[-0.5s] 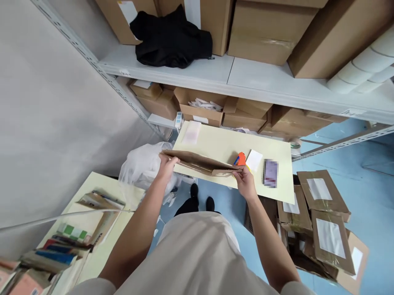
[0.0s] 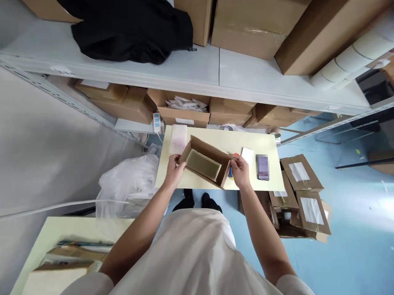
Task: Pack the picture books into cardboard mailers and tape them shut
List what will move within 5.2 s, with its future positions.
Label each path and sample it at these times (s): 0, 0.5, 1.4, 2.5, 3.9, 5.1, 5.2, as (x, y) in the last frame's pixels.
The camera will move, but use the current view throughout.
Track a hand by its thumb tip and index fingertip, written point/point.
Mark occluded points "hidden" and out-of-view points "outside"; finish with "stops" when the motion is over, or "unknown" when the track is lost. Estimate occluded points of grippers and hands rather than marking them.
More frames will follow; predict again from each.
blue and orange tape dispenser: (233, 164) (233, 164) (233, 164) (233, 164) (241, 162) (226, 153) (227, 153)
left hand: (185, 162)/(181, 157) (188, 162)/(185, 158) (190, 182)/(194, 163) (193, 165)/(191, 150) (207, 166)/(209, 154) (208, 147)/(208, 151) (208, 148)/(207, 152)
right hand: (232, 160)/(230, 157) (229, 155)/(234, 149) (228, 174)/(223, 166) (227, 167)/(226, 154) (243, 165)/(241, 167) (234, 146)/(236, 155) (234, 146)/(238, 155)

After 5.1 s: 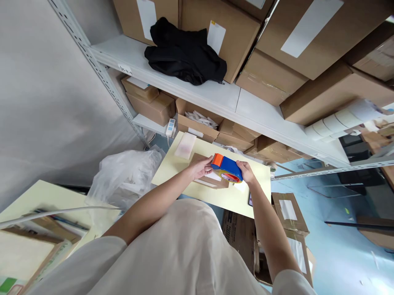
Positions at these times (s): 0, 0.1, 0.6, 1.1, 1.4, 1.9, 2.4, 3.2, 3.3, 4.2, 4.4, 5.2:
brown cardboard mailer box: (208, 173) (208, 173) (208, 173) (208, 173) (209, 172) (214, 170) (212, 168) (210, 173) (208, 173) (200, 173) (196, 172) (208, 174)
blue and orange tape dispenser: (227, 167) (228, 167) (229, 169) (224, 170) (225, 170) (242, 173) (245, 175) (240, 180) (237, 180) (232, 189) stops
left hand: (214, 157)/(213, 161) (214, 158)/(211, 161) (200, 158)/(196, 158) (191, 164)/(187, 163) (194, 167)/(190, 154) (196, 181)/(205, 156) (225, 189)/(227, 165) (221, 191)/(224, 179) (220, 190)/(223, 179) (189, 170)/(182, 158) (177, 169)/(169, 158) (195, 161)/(190, 156)
right hand: (236, 161)/(235, 171) (237, 161)/(237, 171) (236, 164)/(240, 173) (231, 165)/(237, 175) (232, 166)/(238, 175) (245, 170)/(251, 179) (247, 172)/(252, 180) (231, 178)/(237, 180) (229, 178)/(234, 180) (226, 200)/(229, 192) (211, 191)/(219, 176) unknown

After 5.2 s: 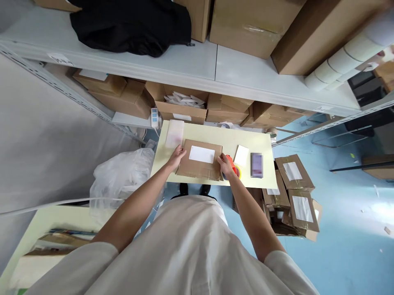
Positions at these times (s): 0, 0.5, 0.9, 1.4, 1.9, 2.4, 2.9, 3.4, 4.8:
brown cardboard mailer box: (200, 160) (200, 158) (202, 157) (202, 155) (201, 159) (205, 152) (206, 154) (205, 153) (204, 157)
pale pink wrapped packet: (175, 134) (175, 134) (175, 134) (175, 134) (175, 134) (175, 134) (175, 133) (167, 126) (197, 157)
left hand: (186, 149)/(180, 144) (176, 167)/(177, 160) (175, 148)/(175, 142) (188, 163)/(180, 157) (191, 177)/(180, 150) (191, 167)/(183, 147) (172, 140)/(165, 135) (159, 134)/(157, 130) (182, 159)/(181, 154)

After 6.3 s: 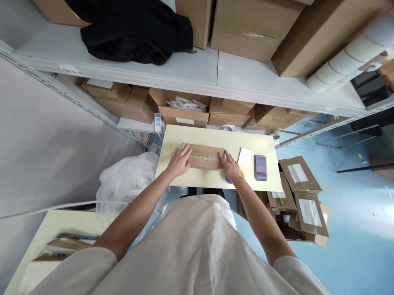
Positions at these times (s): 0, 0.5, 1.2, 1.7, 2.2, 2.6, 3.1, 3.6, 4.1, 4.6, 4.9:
brown cardboard mailer box: (204, 157) (204, 156) (205, 162) (203, 162) (203, 162) (203, 162) (206, 164) (209, 161) (189, 156) stops
blue and orange tape dispenser: (234, 175) (233, 169) (220, 158) (221, 160) (221, 161) (218, 161) (220, 161) (242, 163) (225, 153) (228, 158) (225, 160)
left hand: (189, 162)/(192, 150) (196, 160)/(198, 150) (198, 164)/(202, 158) (209, 154)/(207, 157) (182, 154)/(180, 155) (187, 157)/(183, 155) (204, 177)/(202, 147) (206, 174)/(201, 148) (214, 171)/(206, 146) (212, 175)/(212, 158) (218, 171)/(214, 155)
right hand: (223, 164)/(217, 154) (225, 172)/(228, 174) (221, 149)/(228, 157) (225, 152)/(231, 160) (224, 156)/(232, 163) (221, 155)/(228, 163) (222, 154)/(228, 162) (244, 158)/(249, 165) (223, 151)/(228, 156) (225, 155)/(232, 159) (220, 159)/(225, 163)

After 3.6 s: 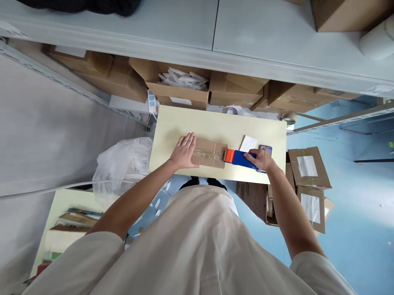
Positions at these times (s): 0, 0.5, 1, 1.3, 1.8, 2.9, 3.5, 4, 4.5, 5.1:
brown cardboard mailer box: (204, 152) (181, 147) (181, 147) (182, 145) (182, 145) (196, 145) (189, 141) (184, 148) (184, 148) (179, 145)
blue and orange tape dispenser: (241, 159) (221, 147) (226, 151) (222, 154) (230, 163) (230, 166) (232, 161) (240, 154) (239, 156) (215, 174)
left hand: (199, 167)/(196, 137) (209, 165)/(202, 135) (206, 168)/(209, 149) (213, 165)/(211, 145) (161, 145)/(158, 138) (179, 139)/(178, 138) (215, 136)/(213, 127) (231, 136)/(227, 133) (225, 143)/(220, 141) (204, 145)/(202, 139)
right hand: (244, 153)/(249, 160) (220, 142)/(227, 149) (223, 147)/(231, 151) (218, 151)/(223, 155) (227, 170)/(228, 165) (213, 144)/(213, 141) (221, 170)/(227, 165) (240, 161)/(240, 166) (242, 157)/(233, 163) (216, 170)/(209, 172)

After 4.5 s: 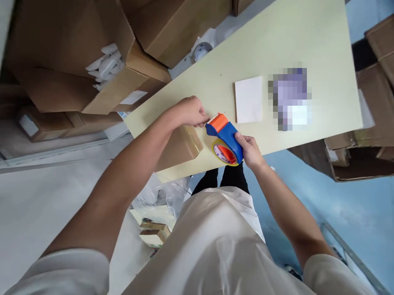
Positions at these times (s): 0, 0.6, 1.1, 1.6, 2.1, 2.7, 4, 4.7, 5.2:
brown cardboard mailer box: (175, 146) (166, 148) (161, 153) (172, 135) (173, 140) (174, 138) (164, 138) (164, 138) (162, 133)
blue and orange tape dispenser: (225, 139) (211, 170) (206, 172) (197, 123) (192, 124) (225, 164) hidden (208, 182) (198, 130)
left hand: (207, 120)/(200, 120) (188, 134)/(183, 128) (176, 153)/(176, 141) (168, 116)/(156, 99) (184, 132)/(176, 107) (183, 130)/(172, 109) (178, 138)/(155, 110) (181, 143)/(161, 102) (174, 143)/(157, 117)
right hand: (236, 132)/(230, 145) (215, 160)/(210, 165) (213, 161)/(206, 165) (204, 105)/(199, 116) (198, 113)/(200, 109) (238, 171)/(229, 146) unknown

